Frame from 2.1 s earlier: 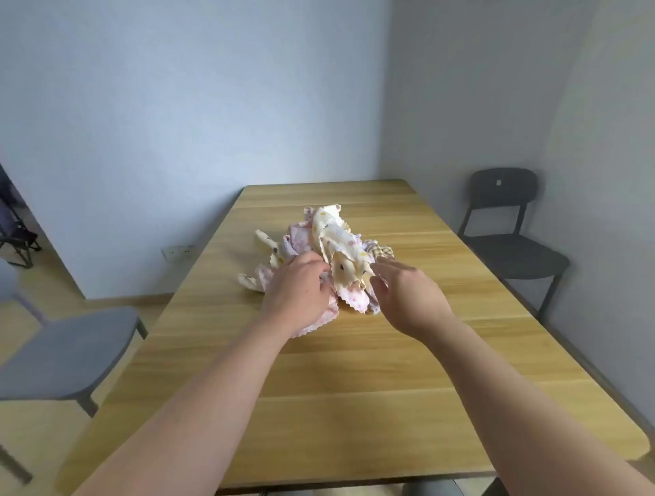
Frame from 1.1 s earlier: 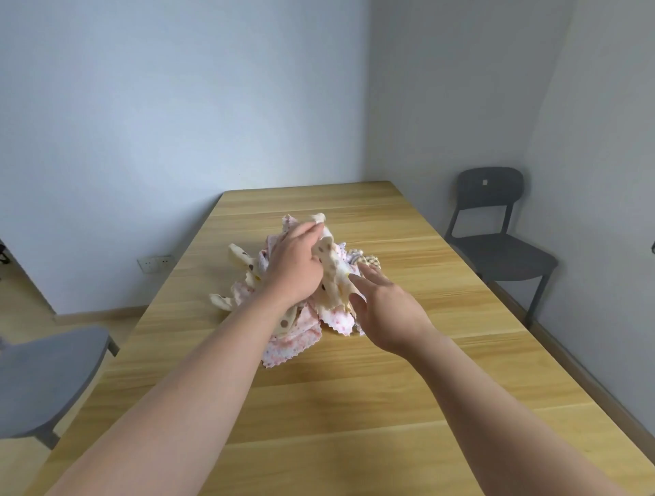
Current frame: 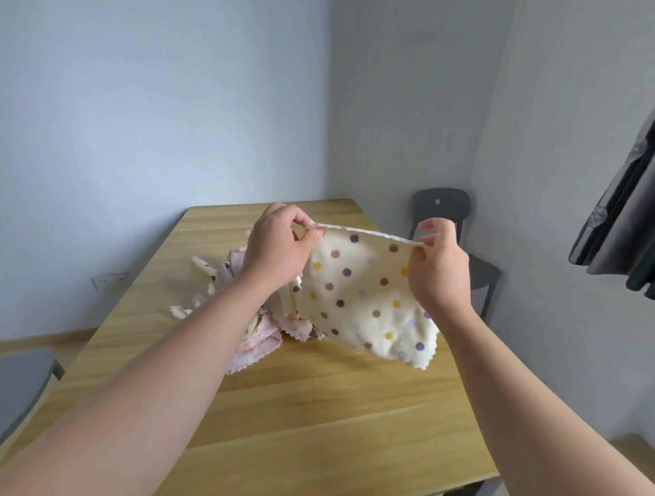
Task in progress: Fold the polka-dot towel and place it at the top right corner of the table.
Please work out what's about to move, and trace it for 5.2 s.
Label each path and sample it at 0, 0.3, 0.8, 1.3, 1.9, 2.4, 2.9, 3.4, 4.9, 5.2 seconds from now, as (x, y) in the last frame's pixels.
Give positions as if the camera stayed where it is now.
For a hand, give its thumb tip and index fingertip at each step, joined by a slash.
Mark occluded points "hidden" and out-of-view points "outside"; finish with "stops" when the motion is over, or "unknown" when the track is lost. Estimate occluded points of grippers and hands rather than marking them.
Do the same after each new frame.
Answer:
cream polka-dot towel: (366, 291) (367, 296) (343, 392) (335, 426) (332, 407) (333, 413) (333, 412) (334, 411) (310, 378) (312, 397)
left hand: (316, 229)/(308, 230) (312, 257)/(303, 260) (284, 400)/(288, 399) (265, 410)/(267, 395) (273, 380)/(274, 371) (268, 386)/(280, 375) (278, 380)/(279, 370) (277, 374)/(279, 370) (246, 399)/(251, 393) (248, 432)/(257, 434)
right hand: (428, 251)/(420, 229) (432, 268)/(422, 256) (413, 400)/(386, 407) (384, 430)/(384, 416) (381, 389)/(382, 368) (383, 391)/(377, 374) (377, 383)/(377, 379) (387, 381)/(377, 369) (375, 394)/(372, 388) (382, 421)/(378, 417)

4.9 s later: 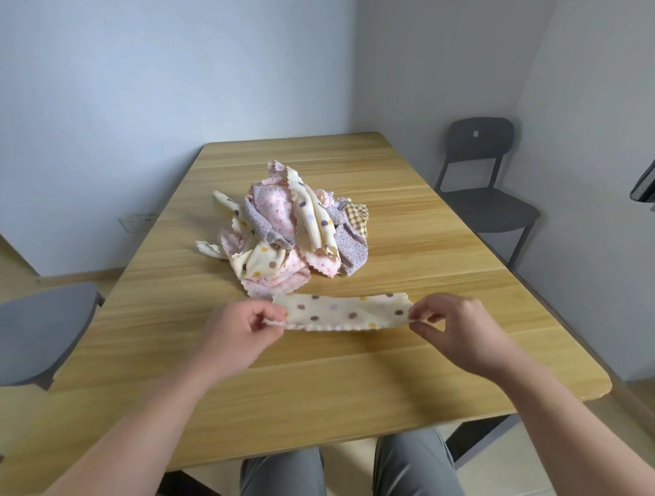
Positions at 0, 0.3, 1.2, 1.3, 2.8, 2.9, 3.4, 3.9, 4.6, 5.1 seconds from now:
cream polka-dot towel: (343, 312) (345, 330) (347, 334) (352, 334) (372, 343) (364, 343) (341, 339) (339, 342) (355, 344) (359, 345)
left hand: (279, 330)/(284, 324) (283, 360)/(291, 362) (327, 327)/(315, 294) (324, 328)/(309, 295) (352, 319)/(348, 275) (306, 306)/(317, 282) (311, 318)/(321, 302) (304, 305)/(316, 290) (349, 342)/(347, 304) (348, 323)/(351, 304)
right hand: (412, 329)/(409, 323) (417, 355)/(414, 352) (376, 319)/(379, 293) (385, 316)/(389, 291) (397, 287)/(404, 269) (383, 295)/(387, 275) (337, 318)/(337, 295) (346, 302)/(344, 293) (364, 334)/(365, 305) (378, 339)/(382, 313)

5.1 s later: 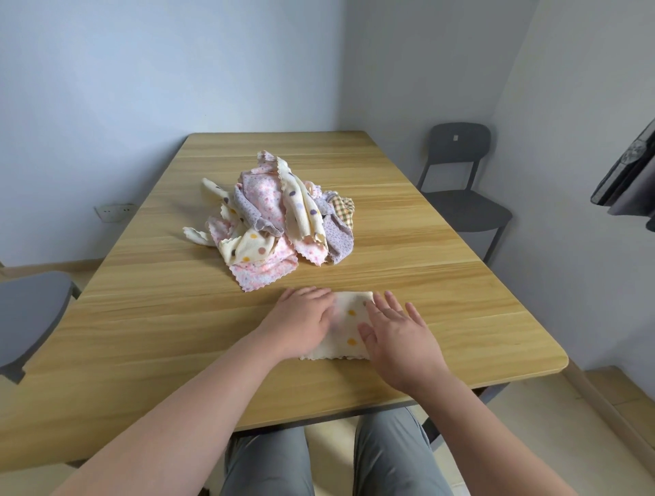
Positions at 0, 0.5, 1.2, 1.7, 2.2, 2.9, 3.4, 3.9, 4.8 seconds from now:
cream polka-dot towel: (345, 326) (338, 330) (377, 216) (522, 119) (635, 124) outside (527, 91) (431, 94) (360, 132)
left hand: (335, 305)/(338, 289) (328, 296)/(326, 296) (380, 199)/(349, 190) (511, 85)/(506, 79) (590, 89)/(628, 83) outside (532, 65)/(536, 58) (431, 71)/(428, 71) (350, 113)/(342, 110)
right hand: (363, 319)/(367, 297) (363, 302)/(372, 317) (398, 166)/(384, 160) (589, 48)/(575, 31) outside outside (555, 65)/(562, 70) (445, 71)/(444, 71) (368, 116)/(369, 119)

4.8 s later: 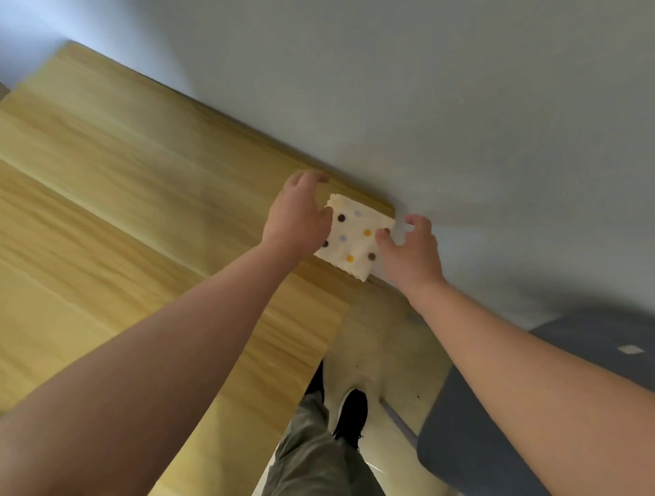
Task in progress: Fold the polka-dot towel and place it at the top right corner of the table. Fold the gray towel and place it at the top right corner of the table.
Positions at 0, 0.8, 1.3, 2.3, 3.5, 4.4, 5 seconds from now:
cream polka-dot towel: (353, 235) (349, 213) (340, 217) stops
left hand: (328, 204)/(325, 173) (318, 228)/(333, 200) outside/(166, 481) outside unknown
right hand: (380, 228)/(401, 216) (355, 244)/(357, 221) (206, 473)/(205, 461) outside unknown

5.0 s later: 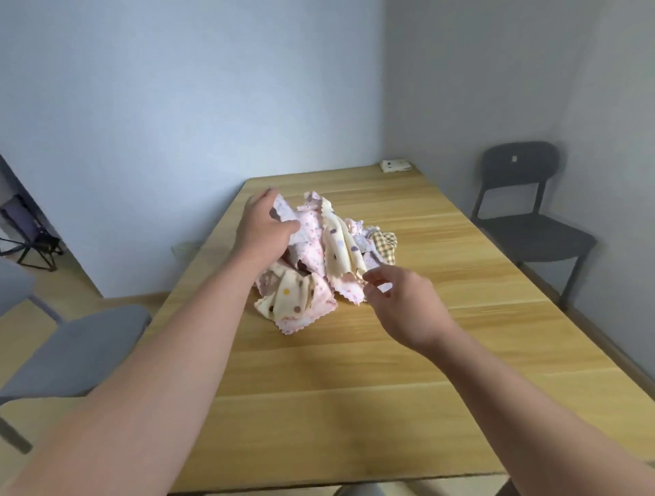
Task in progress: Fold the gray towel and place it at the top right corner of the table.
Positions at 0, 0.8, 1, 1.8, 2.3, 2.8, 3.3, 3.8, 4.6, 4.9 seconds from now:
gray speckled towel: (290, 220) (341, 304) (344, 319) (360, 310) (381, 340) (380, 345) (374, 368) (374, 371) (373, 363) (370, 355)
left hand: (294, 223)/(275, 187) (325, 238)/(342, 199) (348, 250)/(367, 224) (370, 277)/(374, 252) (327, 286)/(329, 272) (331, 286)/(334, 279) (318, 368)/(329, 359) (326, 404)/(329, 385) (338, 402)/(332, 382) (331, 363)/(328, 370)
right hand: (370, 282)/(364, 274) (362, 245)/(390, 210) (361, 262)/(382, 238) (406, 264)/(408, 273) (410, 268)/(413, 279) (429, 289)/(423, 295) (433, 386)/(428, 380) (427, 407)/(431, 404) (424, 379)/(432, 380) (418, 369)/(427, 359)

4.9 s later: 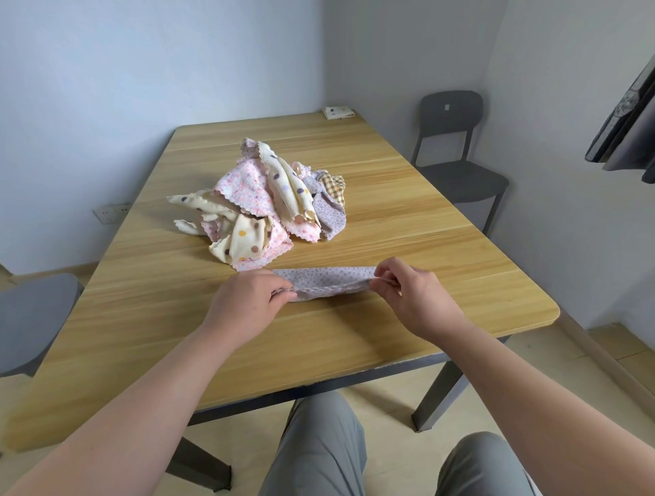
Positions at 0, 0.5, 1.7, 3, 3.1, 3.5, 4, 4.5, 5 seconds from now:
gray speckled towel: (327, 282) (332, 270) (343, 293) (346, 287) (347, 287) (352, 289) (348, 291) (364, 288) (368, 279)
left hand: (293, 291)/(290, 298) (272, 260)/(281, 251) (289, 326)/(299, 322) (286, 315)/(295, 315) (289, 317)/(296, 318) (337, 273)/(339, 254) (329, 285)/(318, 258) (379, 297)/(351, 258) (397, 311)/(356, 259)
right hand: (370, 285)/(378, 276) (387, 256)/(387, 261) (410, 306)/(406, 304) (411, 303)/(405, 302) (412, 303)/(407, 303) (372, 270)/(366, 257) (371, 279)/(379, 258) (410, 267)/(423, 273) (394, 231)/(397, 225)

